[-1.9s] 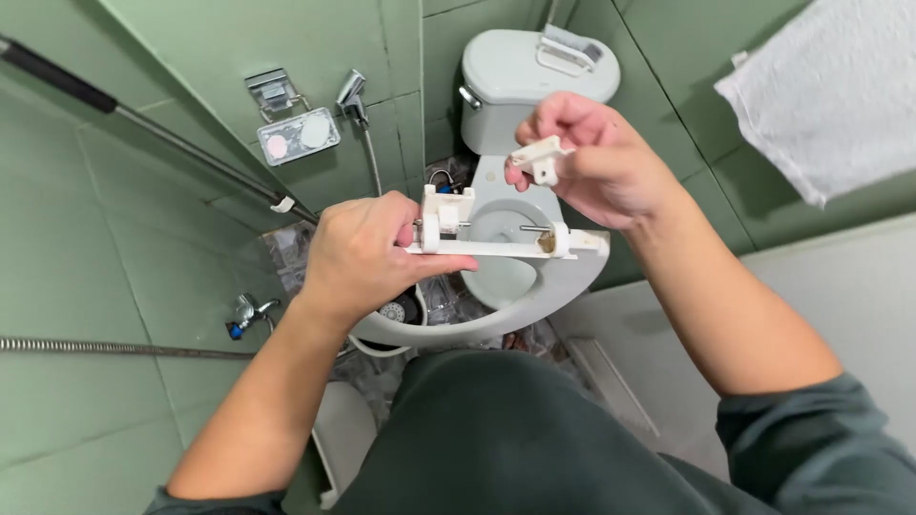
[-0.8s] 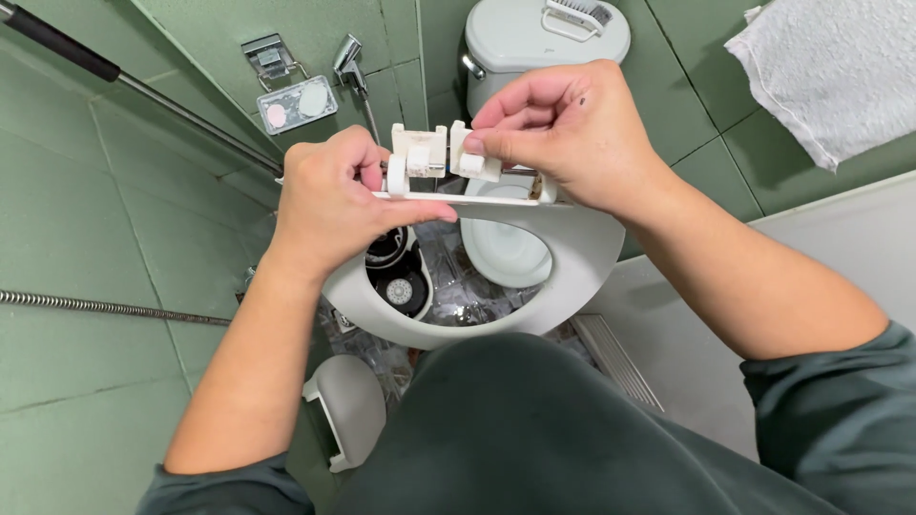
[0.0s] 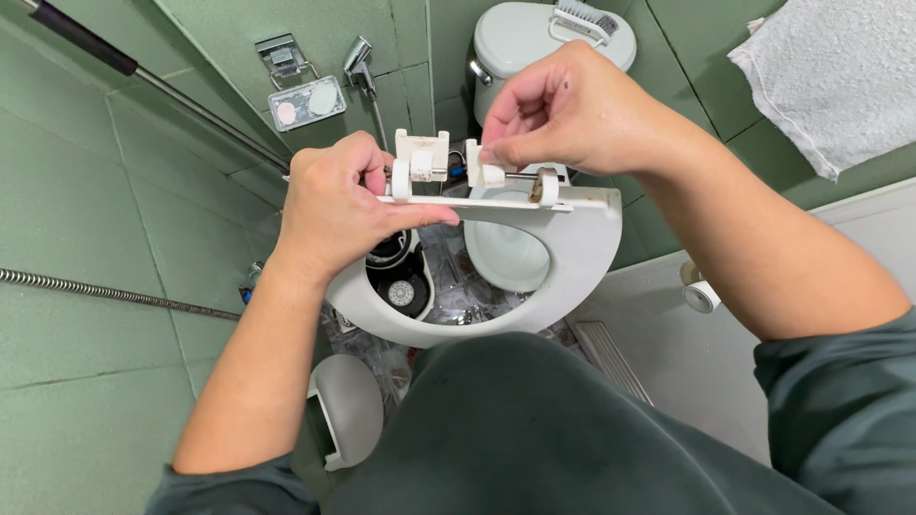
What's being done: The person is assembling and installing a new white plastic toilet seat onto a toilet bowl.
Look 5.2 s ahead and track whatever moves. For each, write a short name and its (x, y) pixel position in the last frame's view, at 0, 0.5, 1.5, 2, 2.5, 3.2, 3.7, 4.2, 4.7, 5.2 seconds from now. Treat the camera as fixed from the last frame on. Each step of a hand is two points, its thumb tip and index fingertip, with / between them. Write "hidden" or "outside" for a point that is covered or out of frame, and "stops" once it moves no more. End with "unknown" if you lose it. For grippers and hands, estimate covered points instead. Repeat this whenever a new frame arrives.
white toilet seat ring: (469, 263) (462, 265) (462, 269) (459, 271) (448, 268) (449, 269) (448, 269) (447, 270) (455, 277) (467, 230)
small white plastic hinge bracket: (482, 167) (507, 165) (530, 95) (499, 137) (478, 149) (475, 158) (477, 159) (496, 179) (473, 142) (570, 205)
left hand: (450, 220)/(370, 186) (443, 226)/(364, 191) (453, 229)/(374, 181) (444, 220)/(349, 172) (426, 205)/(335, 159) (425, 206)/(331, 161) (433, 207)/(334, 165) (428, 207)/(332, 165) (438, 225)/(346, 182) (457, 228)/(387, 234)
right hand: (498, 155)/(493, 150) (522, 157)/(510, 129) (566, 82)/(518, 80) (525, 134)/(495, 135) (528, 139)/(478, 162) (520, 168)/(470, 188) (518, 174)/(467, 187) (572, 194)/(487, 205) (505, 184)/(456, 149) (556, 179)/(530, 155)

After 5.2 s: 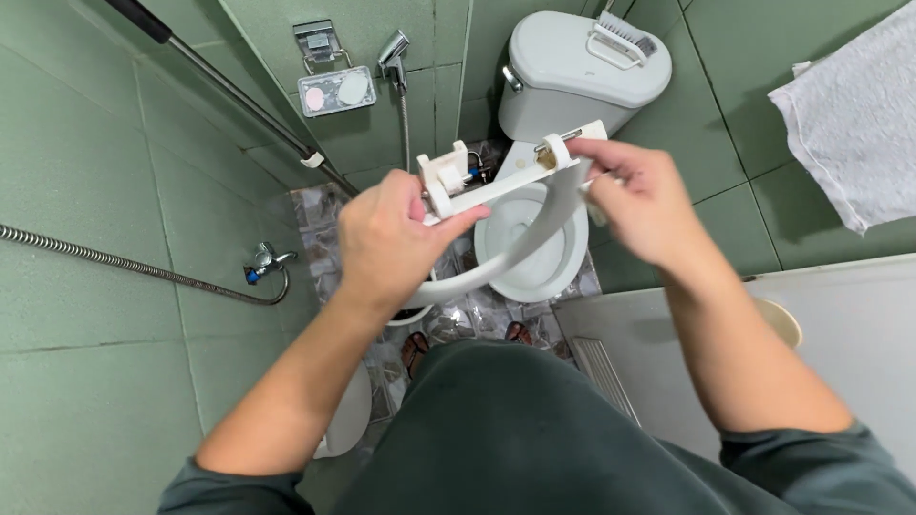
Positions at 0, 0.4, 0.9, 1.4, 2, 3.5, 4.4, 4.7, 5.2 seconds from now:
white toilet seat ring: (494, 222) (490, 211) (490, 204) (495, 214) (514, 236) (471, 206) stops
small white plastic hinge bracket: (598, 209) (562, 170) (551, 154) (552, 146) (566, 147) (560, 160) (555, 161) (553, 174) (547, 163)
left hand: (486, 218)/(416, 215) (487, 206)/(427, 214) (492, 240)/(452, 234) (488, 209)/(459, 163) (487, 177)/(479, 130) (487, 164)/(475, 112) (487, 168)/(474, 118) (489, 175)/(474, 122) (492, 182)/(478, 129)
right hand: (588, 182)/(564, 154) (526, 154)/(536, 116) (519, 134)/(510, 129) (511, 151)/(494, 142) (579, 160)/(555, 104) (548, 165)/(558, 141) (568, 164)/(571, 153) (555, 178)/(570, 163) (571, 161)/(562, 147)

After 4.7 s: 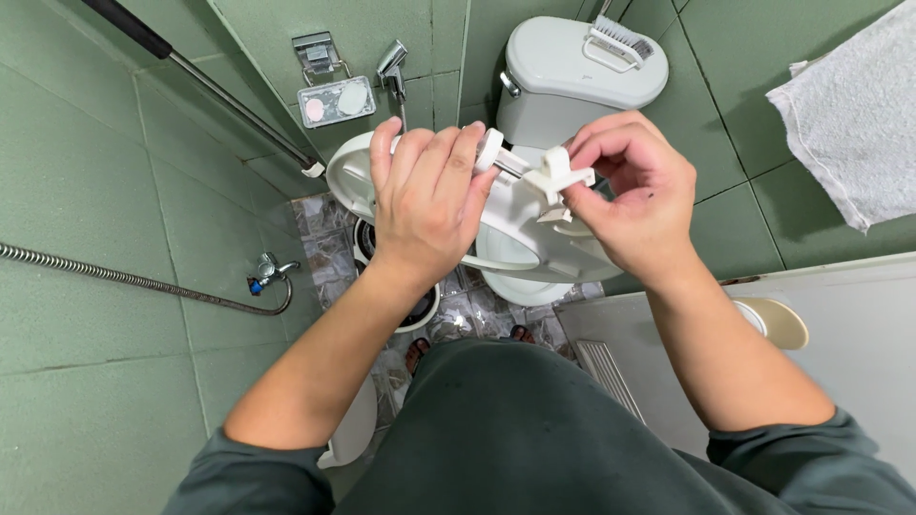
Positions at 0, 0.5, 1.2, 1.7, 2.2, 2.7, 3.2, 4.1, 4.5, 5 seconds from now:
white toilet seat ring: (479, 207) (477, 214) (480, 207) (480, 211) (486, 215) (493, 215) (501, 214) (510, 227) (506, 257) (484, 277)
small white plastic hinge bracket: (558, 175) (552, 163) (537, 172) (522, 191) (520, 195) (517, 197) (502, 194) (484, 206) (475, 220) (465, 252)
left hand: (492, 177)/(476, 123) (496, 184)/(481, 130) (485, 176)/(466, 130) (488, 182)/(467, 140) (490, 189)/(470, 144) (475, 207)/(479, 153) (461, 200)/(463, 146) (449, 213)/(454, 158) (442, 222)/(457, 163) (434, 246)/(453, 192)
right hand: (560, 179)/(576, 164) (576, 161)/(567, 147) (532, 198)/(559, 154) (497, 214)/(529, 187) (511, 201)/(535, 195) (511, 207)/(536, 190) (537, 240)/(547, 173) (603, 254)/(582, 197) (596, 270)/(570, 218) (578, 318)/(477, 272)

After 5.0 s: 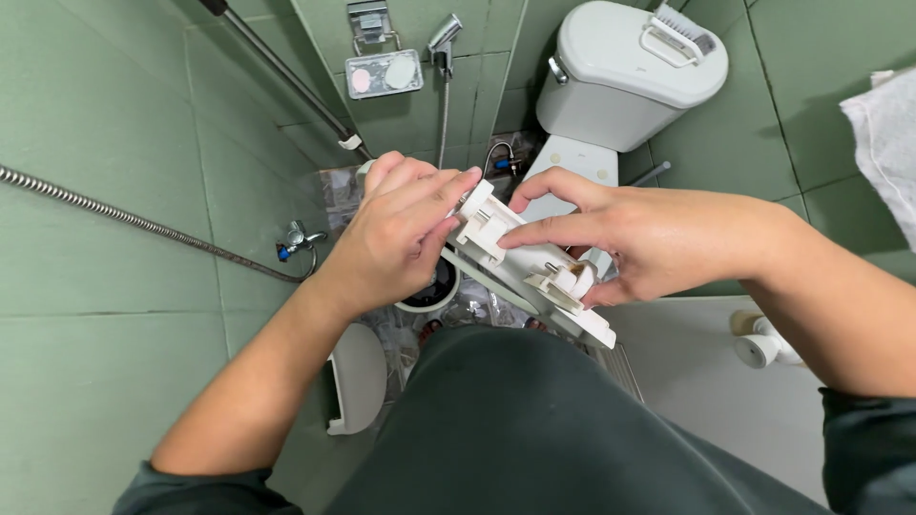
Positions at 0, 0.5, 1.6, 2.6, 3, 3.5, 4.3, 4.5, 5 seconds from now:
white toilet seat ring: (501, 260) (425, 245) (355, 209) (448, 254) (476, 337) (407, 424) (360, 305) (372, 258) (405, 187)
small white plastic hinge bracket: (484, 233) (406, 198) (356, 183) (416, 253) (482, 381) (412, 467) (300, 272) (311, 217) (372, 143)
left hand: (452, 225)/(476, 171) (378, 199)/(388, 145) (340, 203)/(339, 140) (433, 293)/(357, 248) (462, 371)/(471, 373) (396, 475)/(410, 466) (471, 288)/(402, 302) (449, 228)/(406, 245) (444, 266)/(409, 240)
right hand: (593, 310)/(494, 254) (528, 257)/(442, 189) (366, 187)/(366, 170) (495, 185)/(479, 185) (489, 262)/(470, 273) (426, 349)/(406, 363) (450, 276)/(420, 275) (444, 276)/(412, 259) (428, 146)/(372, 86)

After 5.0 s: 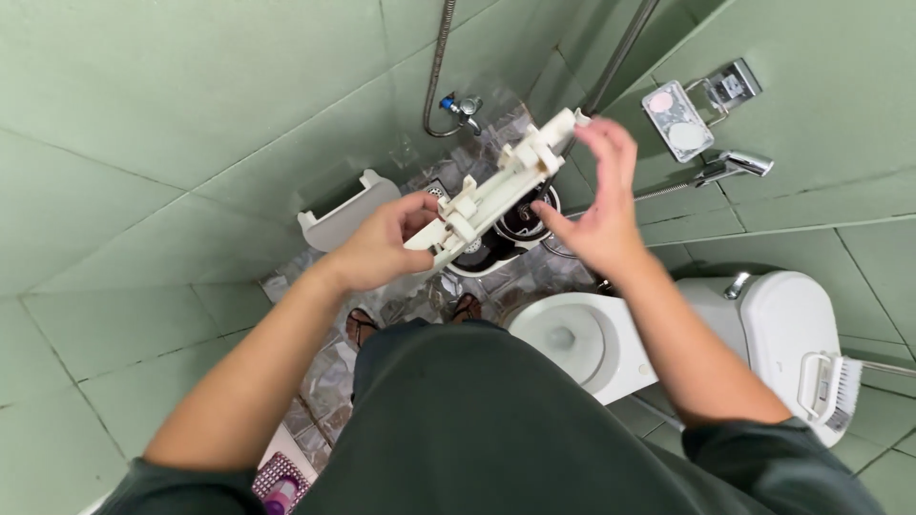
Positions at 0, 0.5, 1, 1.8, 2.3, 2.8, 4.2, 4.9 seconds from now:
white toilet seat ring: (494, 197) (459, 267) (445, 293) (488, 377) (487, 380) (478, 383) (487, 368) (496, 340)
small white plastic hinge bracket: (524, 154) (481, 253) (472, 292) (492, 403) (494, 403) (492, 405) (494, 394) (507, 362)
white toilet lid: (348, 215) (348, 215) (375, 205) (374, 265) (365, 289) (365, 295) (371, 298) (375, 288)
left hand: (431, 257)/(446, 217) (383, 268)/(411, 250) (356, 242)/(361, 222) (354, 278)/(349, 275) (334, 301)/(328, 294) (333, 305)/(326, 301) (333, 310)/(330, 305) (335, 300)/(332, 295)
right hand: (538, 207)/(573, 137) (516, 272)/(521, 267) (491, 337)/(491, 336) (474, 425)/(478, 425) (475, 418)/(478, 418) (479, 423)/(484, 426) (471, 413)/(476, 418) (504, 407)/(526, 439)

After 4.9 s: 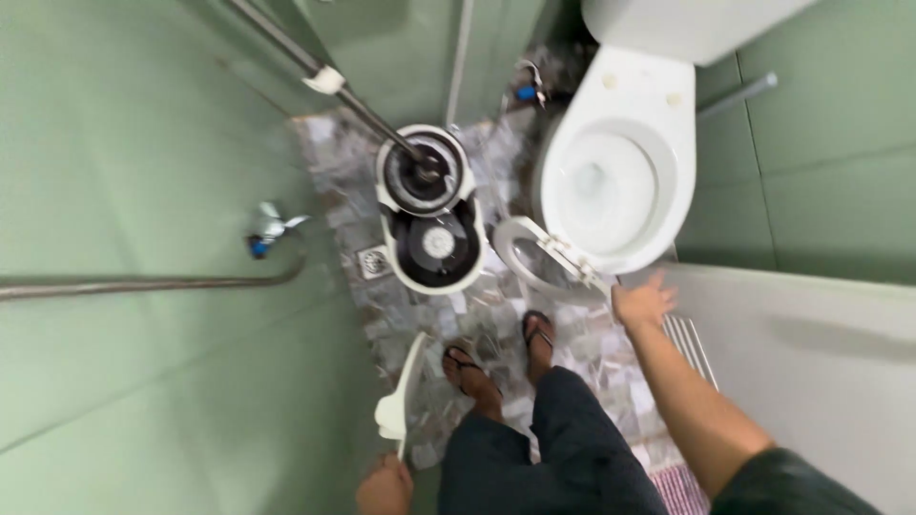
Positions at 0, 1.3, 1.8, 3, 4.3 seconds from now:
white toilet lid: (404, 396) (269, 317) (274, 345) (261, 357) (305, 373)
chrome bidet sprayer: hidden (299, 372) (286, 315) (350, 271) (330, 300)
left hand: (400, 461)/(392, 463) (273, 341)/(259, 346) (271, 359)/(244, 365) (284, 388)/(269, 387) (357, 399)/(348, 392)
right hand: (613, 286)/(666, 271) (294, 406)/(324, 365) (268, 348)/(310, 317) (337, 306)/(376, 285) (325, 329)/(365, 288)

